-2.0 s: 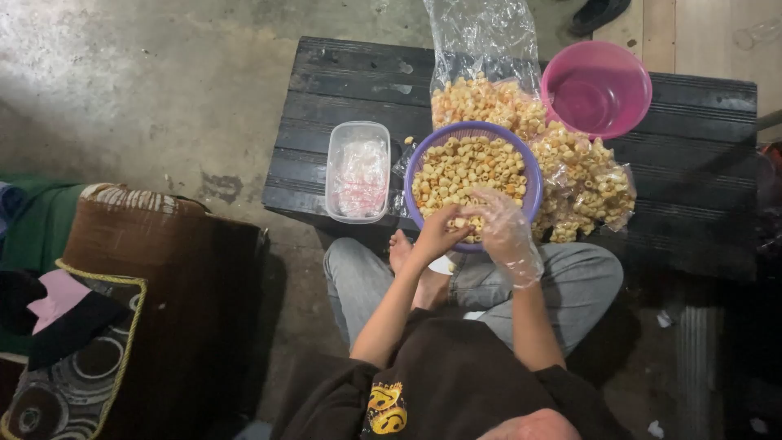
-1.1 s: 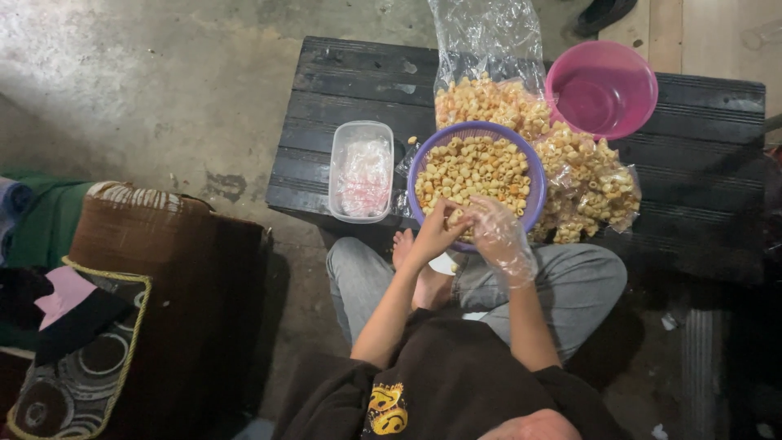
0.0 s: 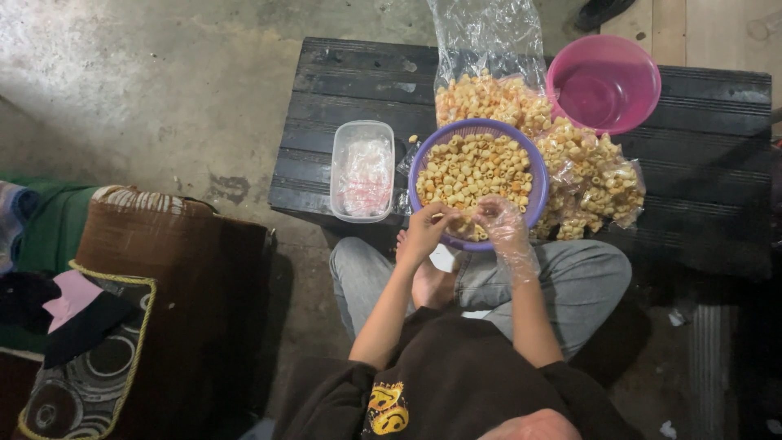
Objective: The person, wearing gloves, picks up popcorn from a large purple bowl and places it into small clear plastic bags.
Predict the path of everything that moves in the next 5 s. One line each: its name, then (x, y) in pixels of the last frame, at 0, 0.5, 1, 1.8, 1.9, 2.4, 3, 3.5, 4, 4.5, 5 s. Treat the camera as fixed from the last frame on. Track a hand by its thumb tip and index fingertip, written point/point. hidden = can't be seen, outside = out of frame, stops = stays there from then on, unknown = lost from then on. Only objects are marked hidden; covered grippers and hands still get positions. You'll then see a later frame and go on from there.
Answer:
small clear plastic bag of popcorn: (466, 225) (463, 230) (467, 228) (534, 143) (540, 123) hidden hidden hidden hidden hidden hidden
small clear plastic bag: hidden hidden hidden hidden hidden hidden hidden (358, 173) (439, 193) (454, 223) (454, 226)
left hand: (459, 216)/(455, 215) (460, 224)/(460, 220) (457, 223)/(454, 215) (447, 218)/(437, 193) (446, 217)/(435, 193) (386, 197)/(380, 185) (367, 189)/(352, 173) (357, 179)/(342, 172) (446, 221)/(435, 218) (448, 255)/(460, 211) (457, 245)/(459, 207)
right hand: (466, 220)/(478, 202) (458, 225)/(468, 217) (467, 221)/(478, 213) (532, 155)/(539, 155) (541, 150)/(559, 141) (490, 190)/(490, 188) (490, 192)/(486, 195) (491, 193)/(490, 195) (451, 209)/(463, 190) (448, 233)/(456, 200) (462, 234)/(465, 198)

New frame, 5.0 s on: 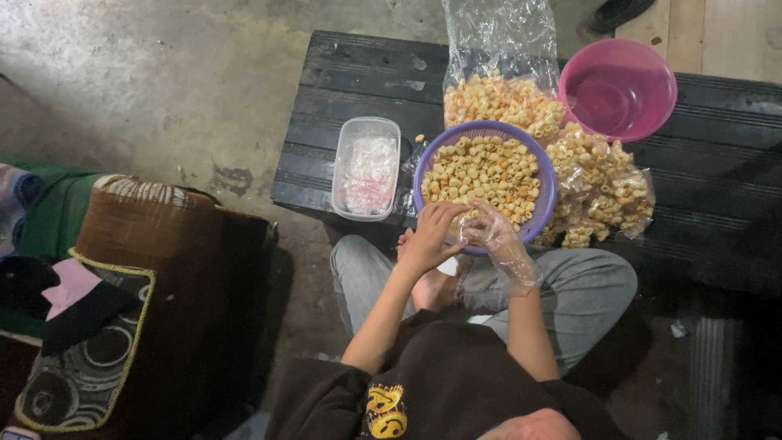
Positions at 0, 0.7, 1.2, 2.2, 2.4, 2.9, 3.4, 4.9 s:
small clear plastic bag: (462, 227) (461, 227) (464, 229) (435, 222) (443, 222) (465, 210) (459, 208) (464, 216)
left hand: (464, 246)/(468, 208) (446, 250)/(461, 213) (462, 255)/(472, 208) (459, 234)/(443, 202) (459, 226)/(450, 213) (477, 220)/(465, 197) (471, 206)/(458, 183) (475, 218)/(459, 194)
right hand: (469, 235)/(474, 199) (471, 235)/(479, 198) (463, 231)/(475, 199) (478, 224)/(473, 215) (470, 206)/(473, 200) (490, 196)/(476, 180) (481, 206)/(482, 192) (470, 220)/(470, 221)

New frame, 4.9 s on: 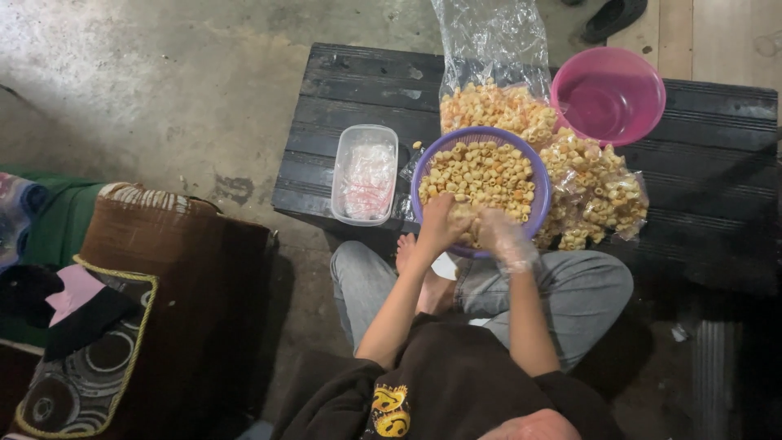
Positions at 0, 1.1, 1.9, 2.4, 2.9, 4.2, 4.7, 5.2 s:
small clear plastic bag: (462, 220) (468, 219) (445, 216) (443, 210) (474, 219) (447, 220) (467, 218) (450, 217)
left hand: (472, 222)/(457, 199) (476, 226)/(469, 206) (453, 204)/(440, 183) (451, 213)/(446, 199) (479, 227)/(471, 201) (456, 223)/(447, 201) (469, 232)/(465, 205) (461, 216)/(453, 192)
right hand: (468, 224)/(468, 225) (457, 226)/(464, 203) (461, 236)/(456, 228) (460, 224)/(469, 215) (466, 221)/(469, 207) (461, 227)/(460, 228) (462, 227)/(465, 199) (442, 236)/(458, 228)

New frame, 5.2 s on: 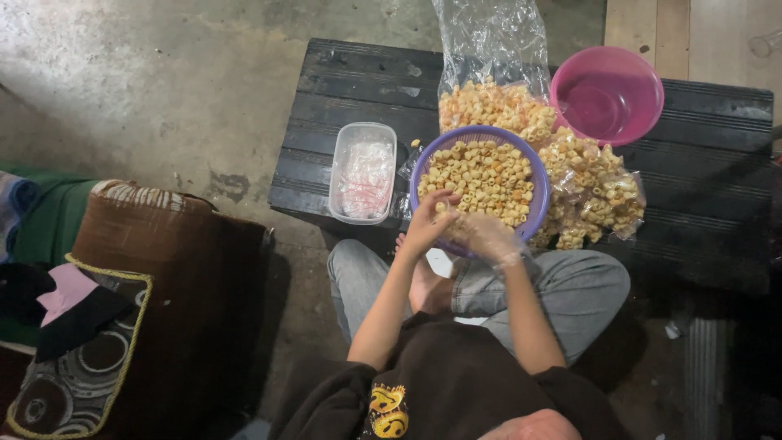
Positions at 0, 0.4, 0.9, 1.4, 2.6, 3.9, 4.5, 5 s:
small clear plastic bag: (448, 218) (439, 220) (443, 221) (468, 219) (451, 215) (471, 219) stops
left hand: (460, 217)/(452, 192) (453, 219)/(439, 191) (455, 222)/(450, 199) (469, 231)/(465, 200) (458, 214)/(452, 194) (476, 229)/(471, 201) (478, 227)/(471, 201) (470, 230)/(473, 202)
right hand: (440, 236)/(456, 228) (448, 243)/(462, 242) (456, 233)/(454, 233) (460, 214)/(465, 206) (463, 236)/(459, 228) (471, 205)/(473, 203) (482, 214)/(465, 203) (463, 225)/(473, 217)

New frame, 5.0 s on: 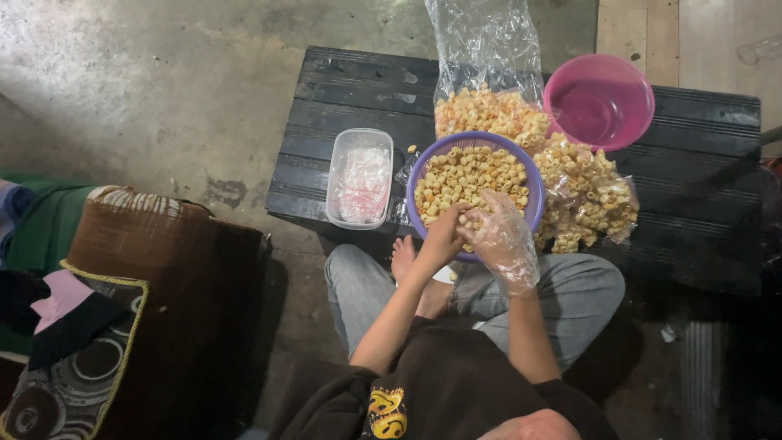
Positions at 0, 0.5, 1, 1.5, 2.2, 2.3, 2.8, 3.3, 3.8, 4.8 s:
small clear plastic bag: (469, 224) (468, 225) (467, 228) (465, 230) (468, 231) (469, 231) (468, 232) (465, 236) (470, 231) (507, 192)
left hand: (467, 232)/(469, 205) (472, 233)/(468, 203) (473, 223)/(473, 204) (469, 224)/(467, 212) (472, 229)/(468, 210) (466, 226)/(464, 214) (470, 228)/(465, 213) (466, 226)/(462, 218) (462, 220)/(459, 217) (459, 219)/(446, 196)
right hand: (460, 228)/(469, 220) (487, 201)/(491, 198) (468, 225)/(470, 210) (463, 222)/(465, 216) (476, 218)/(476, 221) (476, 217)/(476, 218) (478, 213)/(479, 222) (464, 217)/(469, 214) (474, 219)/(475, 217) (513, 189)/(512, 190)

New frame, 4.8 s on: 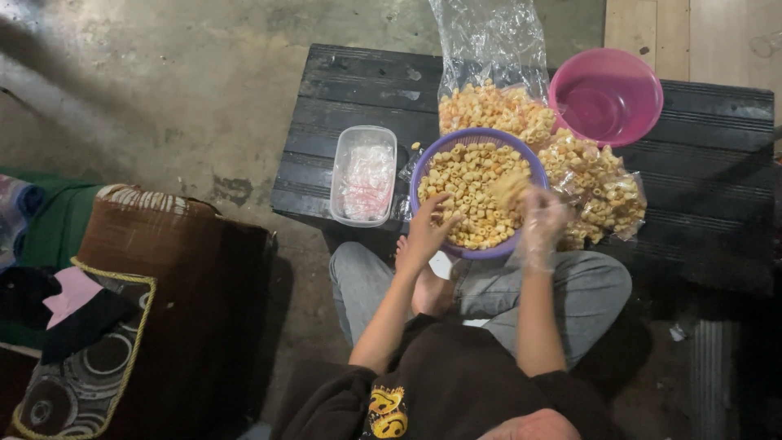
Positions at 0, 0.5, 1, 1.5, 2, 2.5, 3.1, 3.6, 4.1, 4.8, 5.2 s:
small clear plastic bag: hidden hidden hidden hidden hidden hidden (363, 178) (454, 214) (468, 218) (457, 209) (462, 210)
left hand: (461, 217)/(449, 195) (422, 202)/(411, 188) (374, 194)/(351, 172) (359, 185)/(348, 171) (375, 209)/(378, 204) (362, 200)/(361, 194) (363, 191)/(351, 179) (449, 223)/(433, 194) (455, 220)/(452, 208) (459, 231)/(450, 218) (471, 231)/(464, 221)
right hand: (516, 187)/(515, 188) (518, 187)/(523, 182) (512, 198)/(505, 194) (508, 200)/(503, 196) (504, 201)/(501, 197) (502, 202)/(501, 199) (498, 199)/(504, 196) (461, 220)/(471, 201) (475, 216)/(483, 201) (460, 223)/(467, 215) (464, 218)/(468, 214)

